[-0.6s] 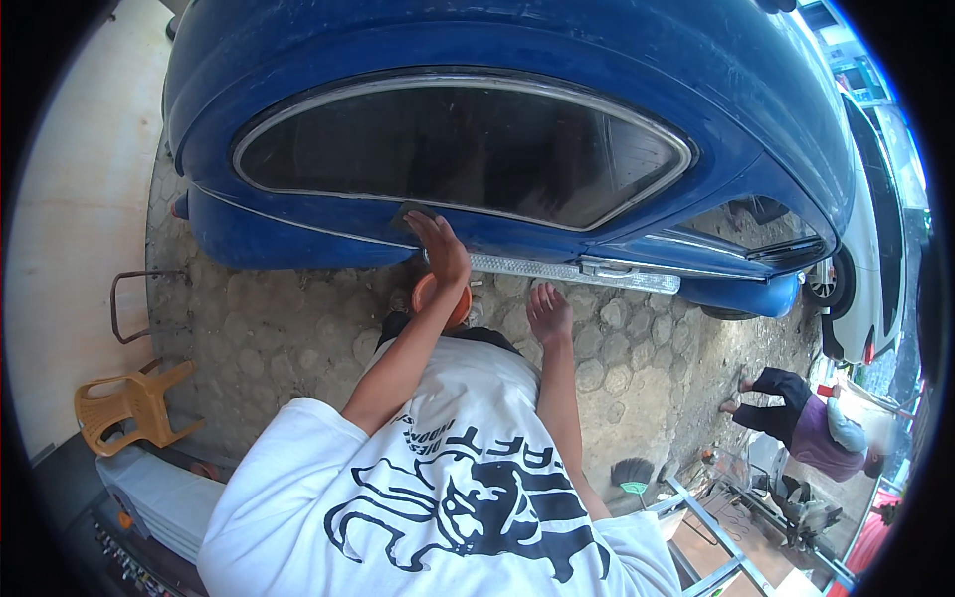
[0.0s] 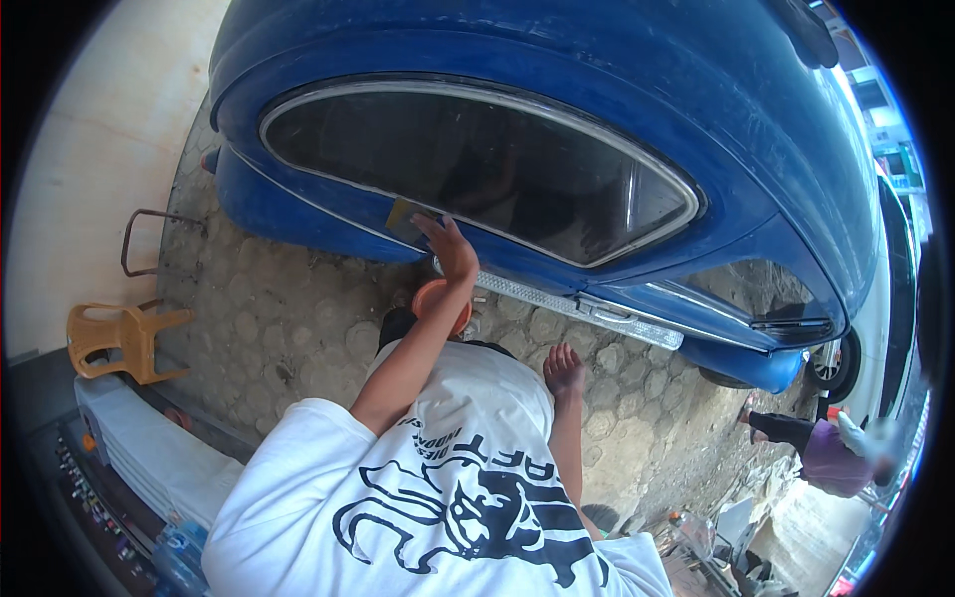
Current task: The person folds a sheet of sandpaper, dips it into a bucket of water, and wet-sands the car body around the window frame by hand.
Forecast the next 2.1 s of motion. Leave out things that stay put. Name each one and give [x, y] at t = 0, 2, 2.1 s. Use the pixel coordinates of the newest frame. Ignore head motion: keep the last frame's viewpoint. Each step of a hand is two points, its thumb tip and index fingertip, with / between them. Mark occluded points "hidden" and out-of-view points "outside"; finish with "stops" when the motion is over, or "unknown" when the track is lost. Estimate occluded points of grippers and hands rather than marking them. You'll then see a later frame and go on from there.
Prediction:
folded sandpaper sheet: [407, 221] [406, 356] [416, 359]
left hand: [441, 215]/[414, 213] [317, 412]/[319, 413] [316, 420]/[318, 422]
right hand: [574, 350]/[567, 342] [405, 349]/[411, 342] [413, 350]/[419, 343]

